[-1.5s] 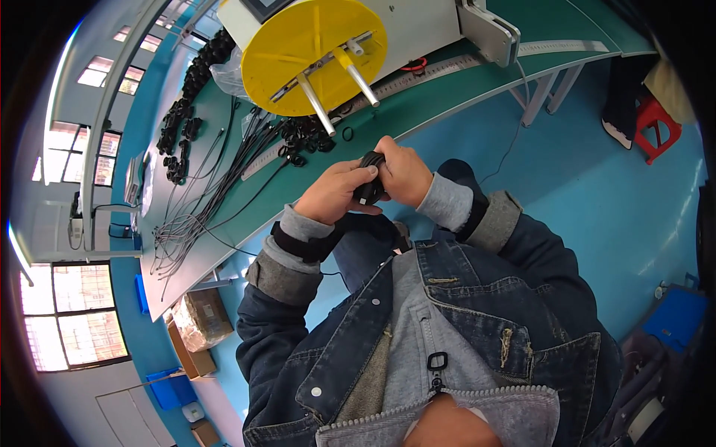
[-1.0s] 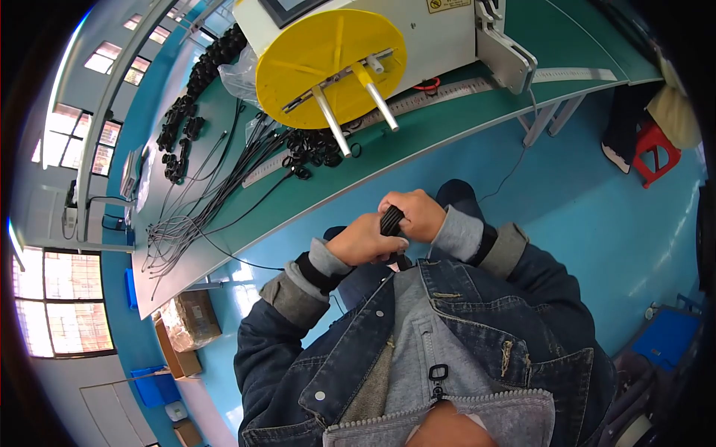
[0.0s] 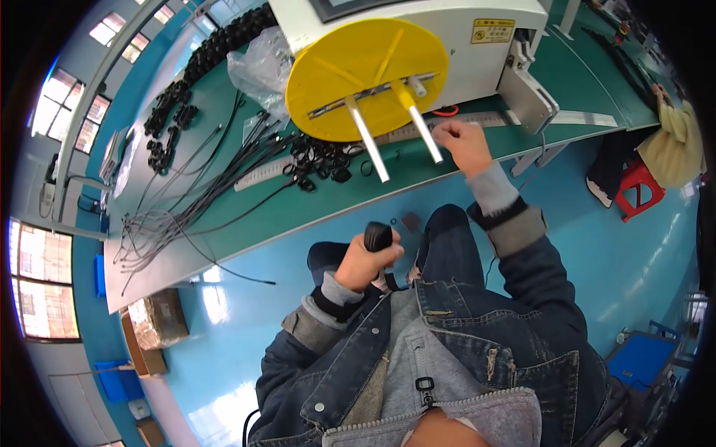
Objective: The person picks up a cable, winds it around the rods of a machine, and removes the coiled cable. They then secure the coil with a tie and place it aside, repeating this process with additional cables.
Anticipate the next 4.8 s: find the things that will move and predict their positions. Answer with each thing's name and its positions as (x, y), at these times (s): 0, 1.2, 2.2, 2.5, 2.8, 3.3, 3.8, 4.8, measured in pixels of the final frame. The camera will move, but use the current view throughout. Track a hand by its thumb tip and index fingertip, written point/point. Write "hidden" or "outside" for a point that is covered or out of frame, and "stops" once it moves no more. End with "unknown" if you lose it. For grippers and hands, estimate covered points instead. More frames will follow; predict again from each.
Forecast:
black cable: (378, 238) (397, 248) (295, 227) (123, 154) (123, 154) (123, 154) (123, 154) hidden
black cable: (201, 253) (201, 253) (201, 253) (201, 253) (201, 253) (174, 257) (178, 273) (401, 122)
black band tie: (435, 133) (394, 242) (323, 212) hidden hidden hidden hidden hidden
left hand: (400, 252)/(398, 242) (401, 243)/(388, 217) (305, 212)/(334, 195) (167, 158)/(171, 143) (213, 253)/(228, 225) (218, 269)/(218, 245) (273, 257)/(274, 242) (362, 147)/(359, 135)
right hand: (439, 132)/(442, 131) (400, 250)/(386, 212) (411, 231)/(413, 233) (423, 235)/(425, 236) (424, 234)/(425, 236) (410, 240)/(412, 242) (403, 243)/(399, 216) (446, 137)/(449, 120)

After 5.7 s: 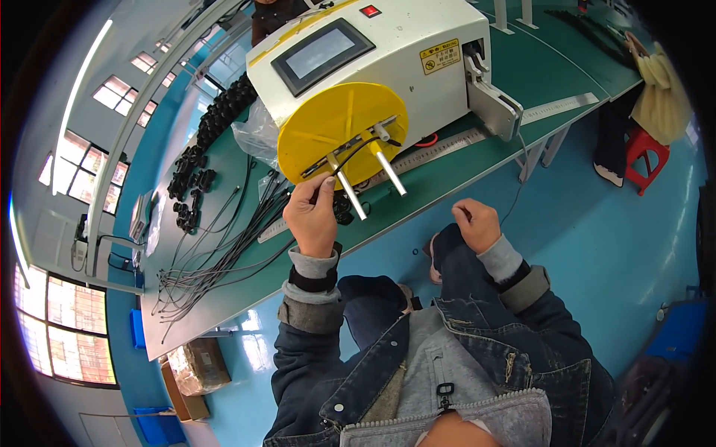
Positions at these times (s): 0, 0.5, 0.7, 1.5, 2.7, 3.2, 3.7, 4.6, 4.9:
black cable: (345, 160) (354, 167) (355, 171) (378, 165) (383, 168) (397, 232) (381, 275) (388, 289) (359, 277)
left hand: (329, 182)/(326, 175) (330, 192)/(323, 181) (337, 200)/(329, 189) (372, 187)/(366, 181) (380, 182)/(375, 176) (397, 246)/(395, 227) (380, 264)/(392, 265) (411, 302)/(409, 300) (386, 279)/(384, 274)
right hand: (457, 209)/(458, 207) (451, 226)/(451, 227) (448, 229)/(448, 229) (402, 181)/(404, 151) (378, 176)/(380, 169) (402, 221)/(403, 217) (384, 254)/(386, 245) (396, 292)/(385, 277) (369, 215)/(368, 202)

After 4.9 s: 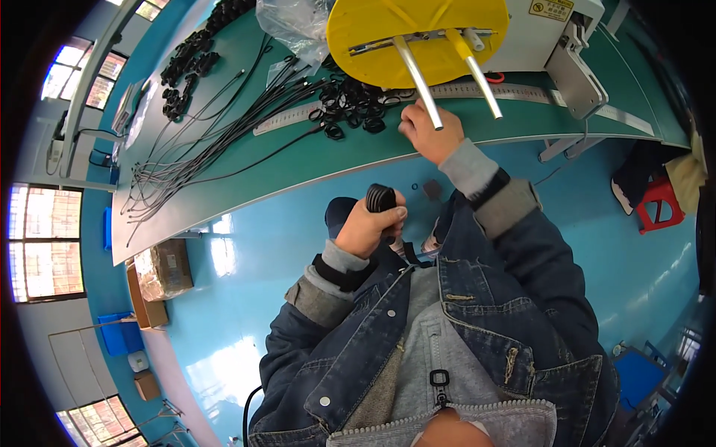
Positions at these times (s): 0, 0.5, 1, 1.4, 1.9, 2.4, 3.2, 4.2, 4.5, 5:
black cable: (380, 201) (380, 190) (395, 199) (412, 200) (372, 195) (417, 211) (158, 101) (158, 101) hidden hidden
black cable: hidden hidden hidden hidden hidden hidden hidden (291, 206) (408, 185) (423, 67)
black band tie: (403, 125) (404, 197) (435, 192) (415, 210) (379, 196) hidden hidden hidden hidden hidden
left hand: (405, 211)/(402, 204) (404, 204)/(400, 190) (420, 219)/(414, 208) (429, 220)/(406, 182) (351, 193)/(402, 174) (432, 249)/(431, 213) (170, 107)/(180, 105) (358, 195)/(358, 190) (389, 186)/(388, 184) (395, 81)/(393, 74)
right hand: (401, 131)/(403, 116) (409, 193)/(403, 198) (438, 205)/(424, 194) (425, 220)/(403, 180) (433, 196)/(426, 195) (407, 207)/(420, 194) (387, 200)/(394, 195) (461, 186)/(468, 158) (496, 173)/(515, 153) (480, 89)/(487, 73)

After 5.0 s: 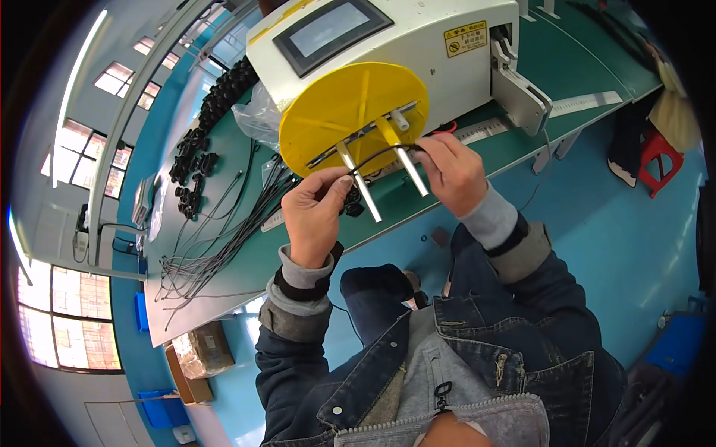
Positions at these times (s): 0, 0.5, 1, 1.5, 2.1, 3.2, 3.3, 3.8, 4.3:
black cable: (367, 160) (366, 140) (353, 146) (368, 164) (386, 161) (392, 164) (398, 165) (400, 160) (402, 239)
left hand: (348, 181)/(346, 173) (345, 161)/(346, 154) (332, 174)/(329, 163) (335, 193)/(328, 180) (383, 175)/(378, 163) (392, 179)/(368, 151) (396, 179)/(378, 157) (401, 177)/(389, 172) (399, 252)/(395, 228)
right hand: (422, 159)/(421, 144) (408, 140)/(412, 130) (450, 188)/(450, 183) (447, 202)/(446, 200) (437, 188)/(436, 184) (395, 186)/(407, 136) (396, 182)/(407, 139) (390, 172)/(405, 162) (400, 235)/(405, 226)

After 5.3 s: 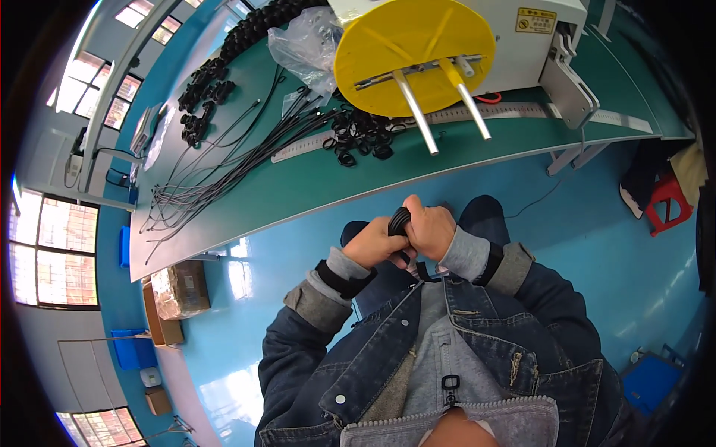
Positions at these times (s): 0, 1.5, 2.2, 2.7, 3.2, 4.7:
black cable: (399, 225) (400, 219) (389, 231) (412, 236) (408, 229) hidden
black band tie: hidden (431, 203) (388, 230) hidden hidden hidden
left hand: (411, 243)/(415, 241) (423, 236)/(420, 226) (381, 231)/(416, 214) (420, 258)/(431, 231) (426, 240)/(421, 232) (232, 182)/(232, 166)
right hand: (404, 222)/(414, 213) (430, 221)/(421, 212) (432, 211)/(425, 208) (417, 219)/(423, 219) (390, 235)/(408, 223) (454, 207)/(455, 175)

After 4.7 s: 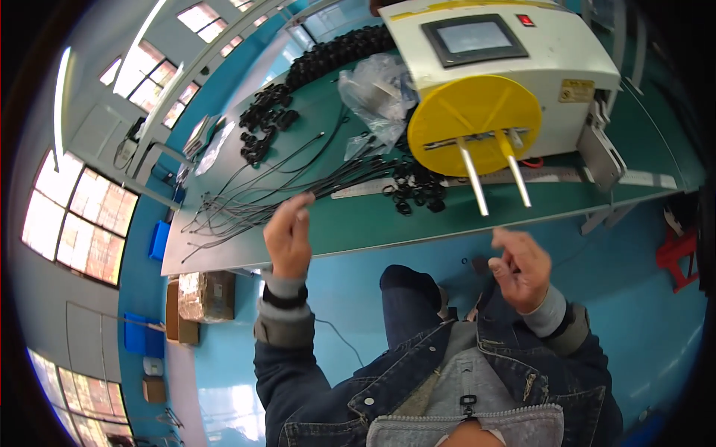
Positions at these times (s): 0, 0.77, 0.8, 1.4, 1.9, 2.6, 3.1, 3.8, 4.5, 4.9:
black cable: (312, 198) (471, 157) (471, 159) (466, 147) (474, 160) (490, 166) (494, 169) (501, 175) (505, 171) (511, 238)
left hand: (301, 211)/(304, 197) (449, 174)/(449, 164) (449, 171)/(449, 161) (444, 166)/(445, 156) (449, 171)/(446, 156) (481, 182)/(478, 167) (488, 191)/(482, 175) (497, 189)/(489, 153) (503, 184)/(488, 180) (506, 249)/(493, 248)
right hand: (493, 261)/(497, 234) (518, 176)/(522, 163) (515, 173)/(519, 160) (529, 192)/(533, 187) (530, 239)/(528, 238) (526, 234)/(523, 233) (515, 192)/(527, 155) (490, 200)/(511, 161) (496, 175)/(503, 175) (498, 236)/(503, 239)

